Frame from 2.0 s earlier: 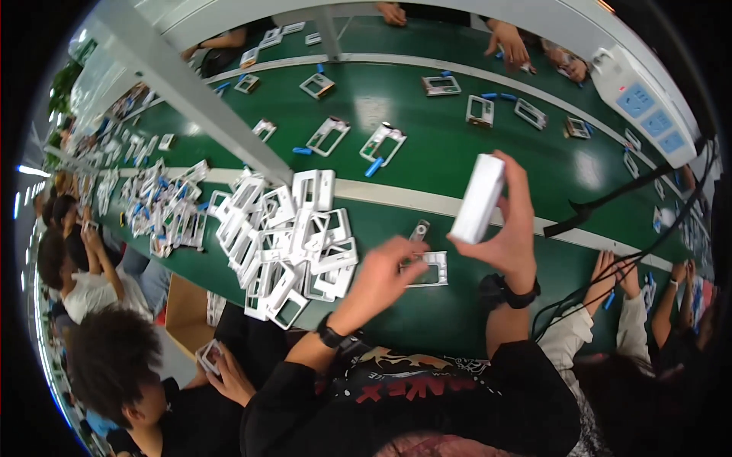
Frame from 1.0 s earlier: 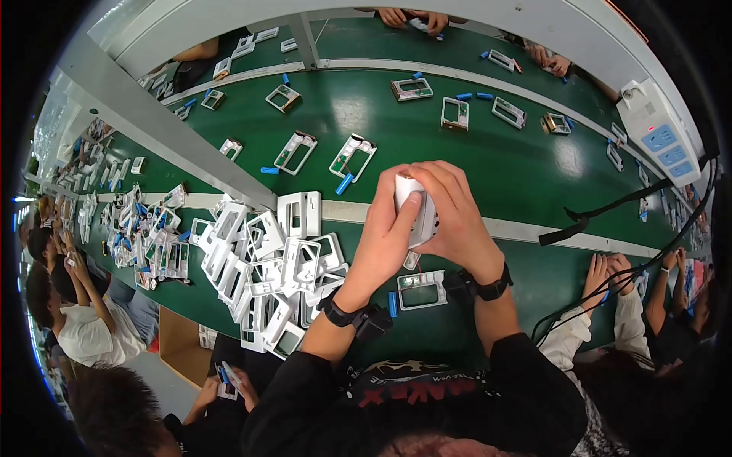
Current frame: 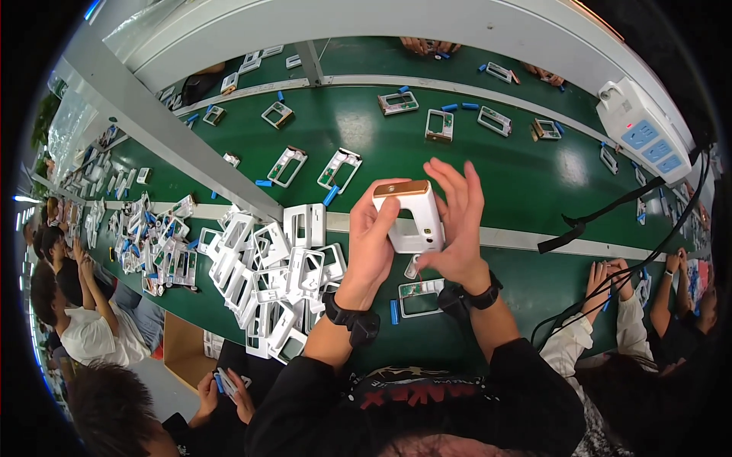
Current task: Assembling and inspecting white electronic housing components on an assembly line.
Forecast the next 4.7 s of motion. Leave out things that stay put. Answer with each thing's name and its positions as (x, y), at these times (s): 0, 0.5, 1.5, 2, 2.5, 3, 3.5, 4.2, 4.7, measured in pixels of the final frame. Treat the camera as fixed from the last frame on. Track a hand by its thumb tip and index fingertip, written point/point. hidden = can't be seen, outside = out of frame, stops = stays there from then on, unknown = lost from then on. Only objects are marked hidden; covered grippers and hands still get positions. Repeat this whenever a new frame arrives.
white housing with copper cap: (409, 216) (446, 220) (477, 226) (498, 246) (456, 236) (436, 255) (408, 231) (395, 208) (395, 208)
left hand: (400, 197)/(406, 182) (410, 233)/(411, 199) (442, 234)/(435, 204) (429, 240)/(425, 213) (415, 197)/(416, 208) (399, 206)/(406, 218) (400, 195)/(392, 178) (412, 343)/(416, 315) (420, 329)/(410, 298)
right hand: (408, 259)/(440, 177) (424, 237)/(436, 201) (432, 241)/(443, 201) (451, 251)/(449, 222) (458, 196)/(453, 221) (427, 222)/(422, 244) (448, 196)/(449, 225) (456, 237)/(454, 214) (445, 296)/(447, 280)

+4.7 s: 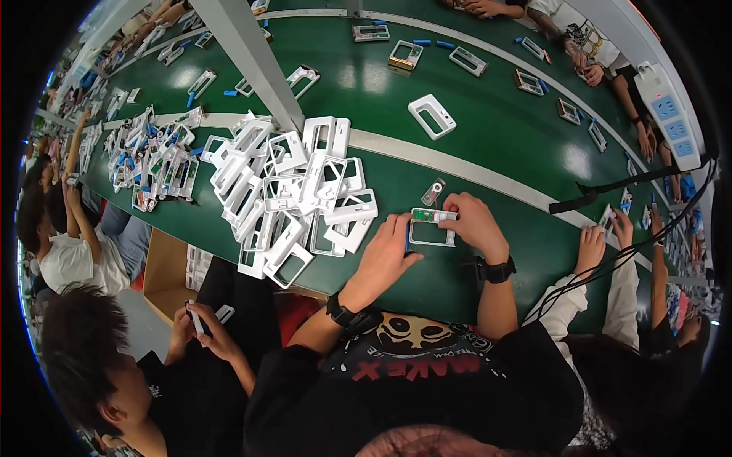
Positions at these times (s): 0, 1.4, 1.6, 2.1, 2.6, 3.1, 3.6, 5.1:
white housing half with circuit board and battery: (432, 227) (446, 131) (444, 129) (476, 120) (484, 133) (495, 137) (493, 140) (482, 141)
copper end cap: (433, 192) (394, 155) (393, 150) (429, 138) (438, 147) (444, 140) (433, 122) (442, 127)
left hand: (419, 253)/(413, 216) (433, 152)/(419, 134) (426, 140)/(409, 123) (458, 160)/(451, 146) (455, 133)/(458, 128) (462, 132)/(458, 116) (451, 125)/(452, 108) (442, 135)/(448, 100)
right hand: (445, 225)/(448, 209) (455, 129)/(462, 111) (446, 140)/(453, 110) (471, 131)/(495, 103) (475, 145)/(503, 109) (483, 151)/(515, 115) (481, 152)/(513, 119) (474, 154)/(504, 125)

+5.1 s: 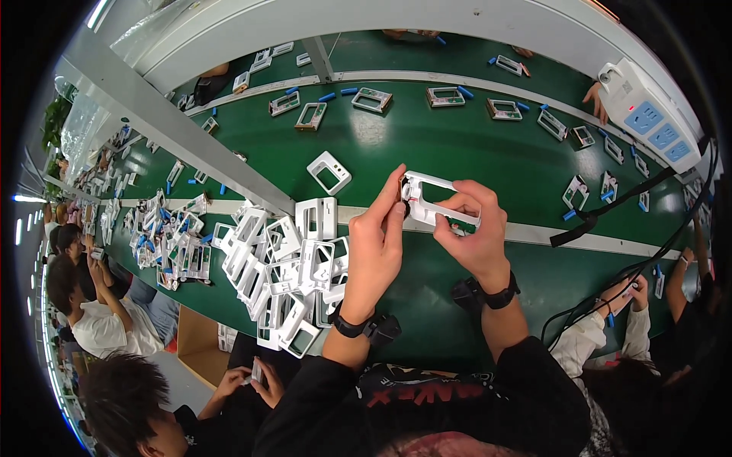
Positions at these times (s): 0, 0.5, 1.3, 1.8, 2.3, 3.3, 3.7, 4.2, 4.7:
white housing half with circuit board and battery: (441, 202) (441, 198) (456, 233) (471, 204) (470, 203) (499, 202) (497, 199) (505, 208) (506, 255)
white housing cover shell: hidden hidden (321, 262) (321, 262) (365, 260) (445, 251) (457, 242) (460, 250) (450, 281)
copper end cap: (405, 194) (401, 195) (429, 193) (460, 165) (464, 162) (507, 160) (511, 170) (516, 176) (503, 211)
left hand: (400, 207)/(399, 169) (402, 201)/(400, 167) (412, 202)/(407, 172) (338, 273)/(302, 246) (368, 289)/(338, 243) (449, 284)/(436, 222) (480, 267)/(434, 227) (474, 275)/(430, 227) (440, 274)/(441, 223)
right hand: (440, 215)/(458, 181) (453, 210)/(455, 163) (487, 303)/(428, 182) (467, 269)/(467, 146) (455, 263)/(474, 145) (463, 249)/(513, 147) (457, 222)/(522, 162) (466, 241)/(523, 165) (483, 300)/(507, 198)

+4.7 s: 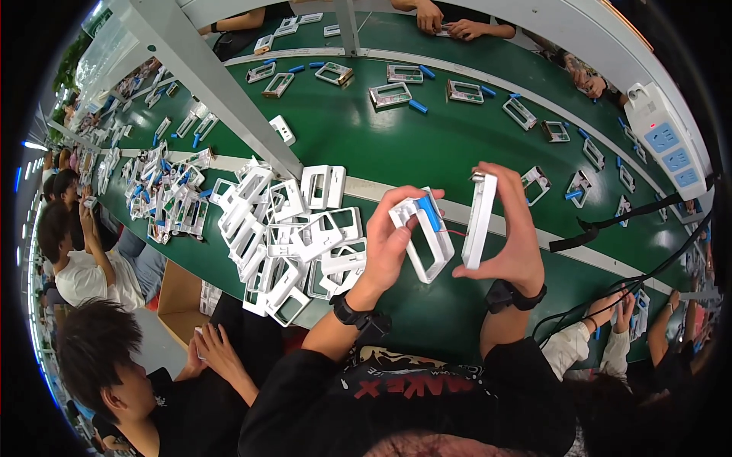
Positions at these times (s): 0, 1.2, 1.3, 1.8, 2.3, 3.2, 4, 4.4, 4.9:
white housing half with circuit board and battery: (479, 221) (461, 246) (462, 243) (464, 244) (471, 251) (471, 255) (481, 252) (484, 251) (492, 251)
white housing cover shell: (421, 236) (440, 231) (439, 231) (436, 229) (440, 235) (451, 239) (461, 249) (474, 252) (484, 252)
copper end cap: (479, 177) (456, 197) (458, 196) (456, 198) (462, 205) (457, 207) (471, 205) (476, 205) (491, 203)
left hand: (411, 226)/(421, 186) (435, 193)/(463, 186) (436, 194)/(463, 188) (445, 230)/(457, 183) (462, 250)/(465, 190) (479, 248)/(480, 197) (451, 206)/(483, 202) (459, 207)/(489, 202) (470, 204)/(499, 195)
right hand: (454, 266)/(484, 164) (452, 285)/(469, 192) (450, 286)/(471, 190) (452, 284)/(473, 192) (458, 293)/(478, 199) (462, 289)/(473, 207) (472, 292)/(490, 204) (474, 293)/(491, 203) (478, 292)/(504, 200)

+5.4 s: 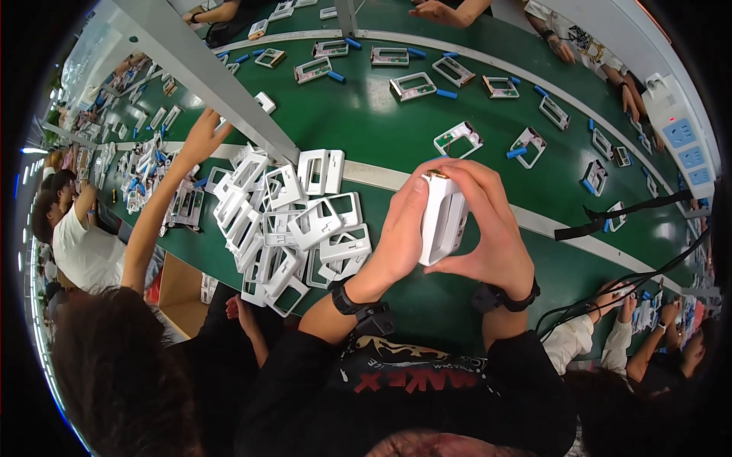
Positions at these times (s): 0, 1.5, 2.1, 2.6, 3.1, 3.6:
white housing half with circuit board and battery: (443, 219) (461, 226) (462, 219) (479, 238) (505, 209) (522, 188)
white housing cover shell: (433, 219) (456, 226) (460, 219) (479, 238) (505, 209) (518, 184)
copper end cap: (438, 174) (460, 188) (452, 188) (479, 225) (510, 172) (549, 166)
left hand: (417, 175)/(452, 165) (469, 203)/(471, 169) (461, 206)/(463, 177) (459, 240)/(469, 204) (500, 203)/(501, 174) (498, 214)/(496, 177)
right hand: (433, 264)/(443, 170) (455, 263)/(467, 183) (455, 252)/(469, 201) (497, 247)/(495, 201) (532, 192)/(513, 179) (555, 185)/(532, 163)

